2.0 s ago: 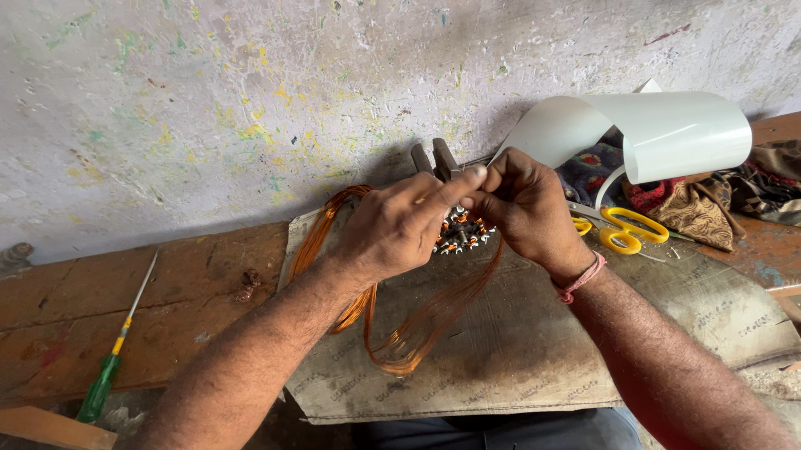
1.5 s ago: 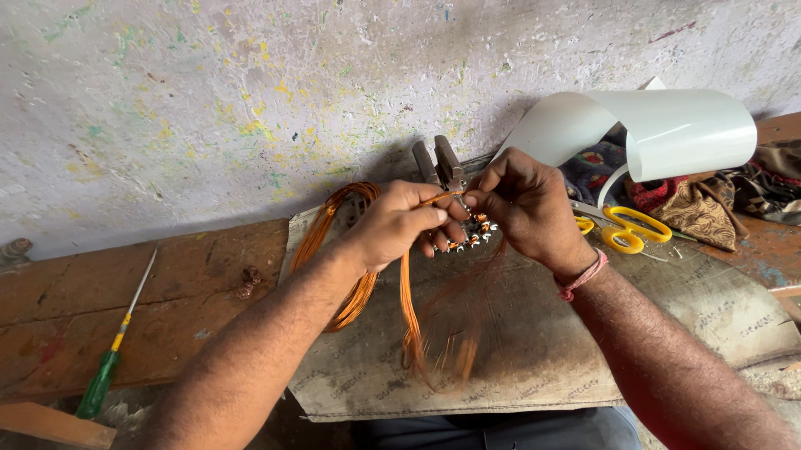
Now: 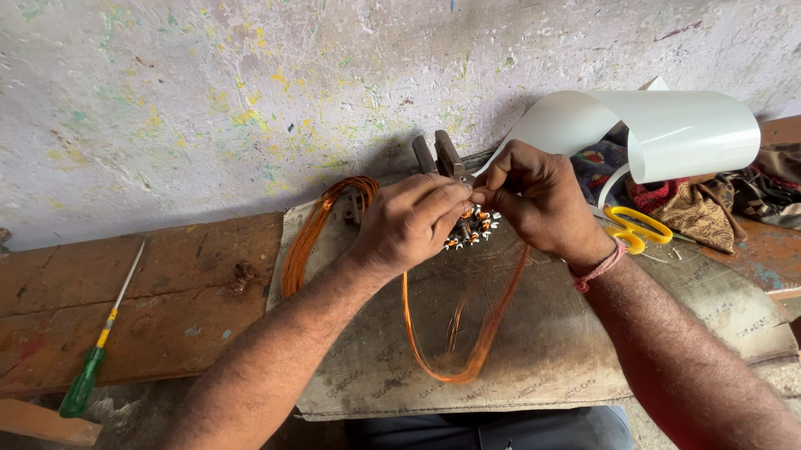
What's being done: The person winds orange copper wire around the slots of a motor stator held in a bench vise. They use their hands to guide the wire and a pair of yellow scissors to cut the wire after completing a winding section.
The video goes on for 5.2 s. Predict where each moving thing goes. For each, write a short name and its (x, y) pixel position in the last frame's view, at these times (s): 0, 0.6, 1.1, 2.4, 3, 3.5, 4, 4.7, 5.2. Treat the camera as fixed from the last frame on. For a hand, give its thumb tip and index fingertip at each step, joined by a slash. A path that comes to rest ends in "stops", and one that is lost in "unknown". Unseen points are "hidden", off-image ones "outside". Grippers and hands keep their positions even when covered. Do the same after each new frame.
thin loop of orange copper wire: (458, 294) (477, 287) (471, 293) (468, 249) (485, 205) (513, 216) (526, 213) (532, 216) (517, 241)
left hand: (470, 204)/(466, 191) (428, 145)/(430, 142) (475, 206)/(472, 189) (437, 160)/(440, 188) (378, 153)/(390, 176) (435, 148)/(447, 176) (446, 153)/(453, 174) (463, 150)/(464, 172) (449, 159)/(458, 173)
right hand: (478, 196)/(492, 190) (486, 190)/(507, 187) (483, 194)/(497, 189) (488, 184)/(497, 157) (565, 225)/(594, 186) (445, 239)/(457, 212) (460, 226)/(459, 221) (463, 240)/(457, 224) (499, 310)/(499, 275)

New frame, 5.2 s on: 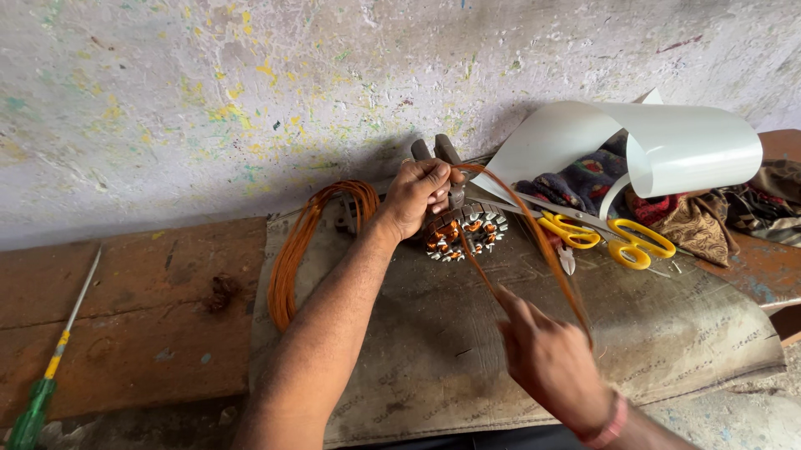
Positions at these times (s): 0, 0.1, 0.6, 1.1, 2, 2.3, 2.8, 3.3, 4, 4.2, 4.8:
thin loop of orange copper wire: (519, 256) (519, 264) (525, 305) (492, 301) (490, 315) (498, 310) (550, 293) (537, 316) (511, 328) (512, 329) (511, 342)
left hand: (446, 168)/(455, 183) (448, 175)/(453, 183) (464, 198)/(463, 191) (464, 201)/(466, 197) (462, 200)/(462, 199) (465, 201)/(461, 200) (461, 202)/(458, 202) (459, 203)/(458, 199) (432, 191)/(434, 161) (445, 218)/(441, 182) (481, 254)/(483, 253)
right hand: (502, 328)/(501, 291) (529, 357)/(529, 341) (522, 440)/(532, 378) outside/(467, 379) (478, 243)/(479, 231) (501, 267)/(497, 281) (651, 346)/(632, 356) (612, 357)/(603, 373) (577, 399)/(562, 406) (574, 405)/(567, 414) (557, 432)/(549, 424)

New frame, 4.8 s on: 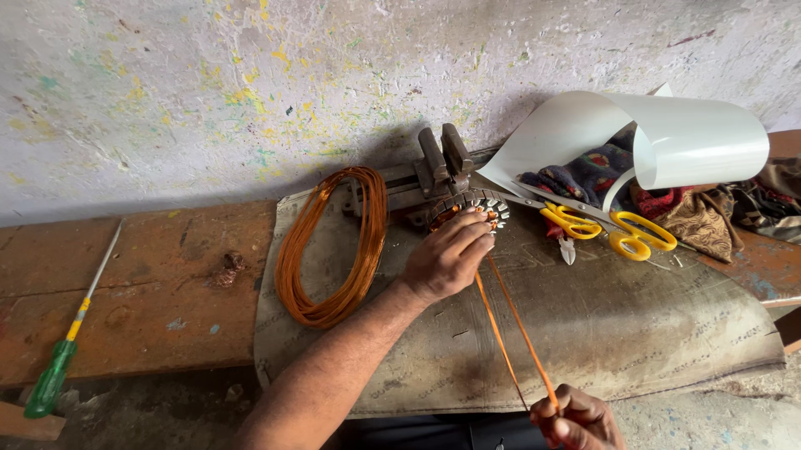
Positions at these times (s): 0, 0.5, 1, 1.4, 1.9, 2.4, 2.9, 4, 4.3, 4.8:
thin loop of orange copper wire: (513, 328) (503, 328) (508, 326) (453, 301) (409, 280) (403, 267) (422, 273) (538, 267) (515, 279) (497, 295)
left hand: (488, 239)/(490, 238) (466, 229)/(472, 227) (474, 227)/(476, 220) (453, 206)/(452, 199) (454, 207)/(457, 199) (451, 190)/(446, 185) (454, 188)/(445, 186) (464, 186)/(462, 183) (467, 188)/(472, 187) (469, 177)/(471, 174)
right hand: (555, 418)/(548, 411) (517, 264)/(513, 217) (466, 224)/(475, 192) (467, 221)/(465, 209) (467, 222)/(463, 208) (467, 223)/(464, 212) (468, 226)/(468, 217) (657, 349)/(598, 330) (563, 414)/(547, 384) (510, 427)/(505, 373)

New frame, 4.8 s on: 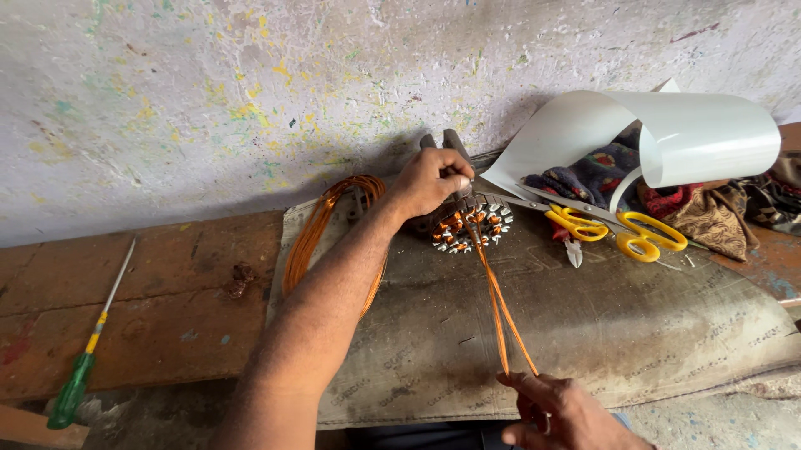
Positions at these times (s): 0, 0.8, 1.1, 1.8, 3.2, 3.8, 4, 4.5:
thin loop of orange copper wire: (498, 300) (528, 303) (525, 302) (522, 308) (449, 319) (397, 273) (400, 262) (399, 259)
left hand: (466, 181)/(468, 178) (472, 215)/(457, 204) (470, 222)/(458, 194) (449, 224)/(440, 204) (460, 239)/(469, 234) (451, 213)/(451, 205) (452, 206)/(452, 199) (452, 204)/(453, 198)
right hand: (515, 436)/(510, 379) (610, 390)/(596, 382) (606, 388)/(577, 377) (602, 394)/(567, 370) (476, 234)/(467, 206) (456, 228)/(465, 213) (459, 225)/(459, 212) (461, 231)/(454, 210)

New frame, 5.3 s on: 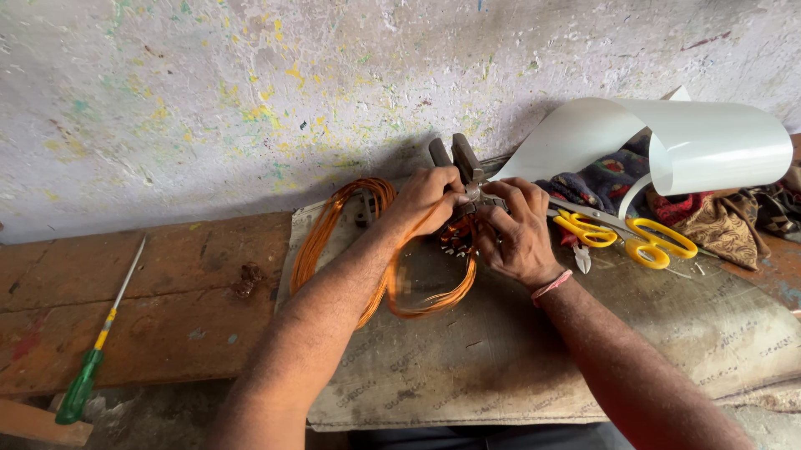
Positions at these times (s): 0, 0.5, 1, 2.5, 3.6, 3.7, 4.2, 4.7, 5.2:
thin loop of orange copper wire: (428, 269) (437, 273) (493, 283) (525, 288) (511, 302) (512, 299) (528, 295) (531, 306) (501, 321)
left hand: (461, 199)/(459, 197) (460, 197)/(457, 198) (457, 198)/(458, 196) (470, 202)/(477, 202) (487, 220)/(470, 198) (492, 222)/(464, 203) (484, 223)/(467, 213) (500, 258)/(482, 213) (484, 259)/(488, 254)
right hand: (482, 229)/(478, 208) (481, 239)/(477, 213) (493, 370)/(490, 372) (575, 317)/(553, 295) (538, 282)/(531, 286) (550, 297)/(542, 303) (583, 321)/(570, 335) (590, 357)/(562, 336) (520, 248)/(506, 227)

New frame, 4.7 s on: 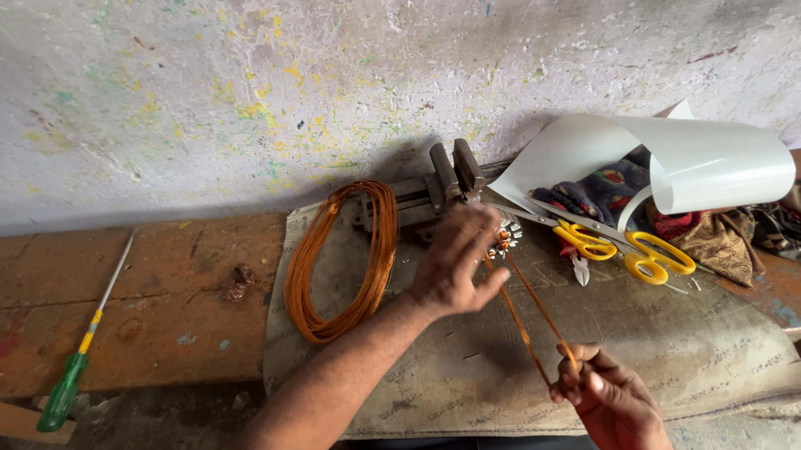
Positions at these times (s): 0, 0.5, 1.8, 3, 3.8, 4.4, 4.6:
thin loop of orange copper wire: (536, 319) (506, 335) (419, 247) (534, 276) (499, 273) (513, 304) (511, 304)
left hand: (507, 271)/(490, 225) (489, 270)/(494, 266) (472, 212)/(464, 210) (481, 208)/(482, 205) (480, 205)/(488, 206) (495, 230)/(474, 217) (490, 229)/(474, 218)
right hand: (596, 374)/(567, 350) (530, 264)/(515, 241) (482, 253)/(473, 231) (595, 327)/(561, 311) (504, 334)/(510, 318) (559, 328)/(546, 347) (557, 331)/(546, 350)

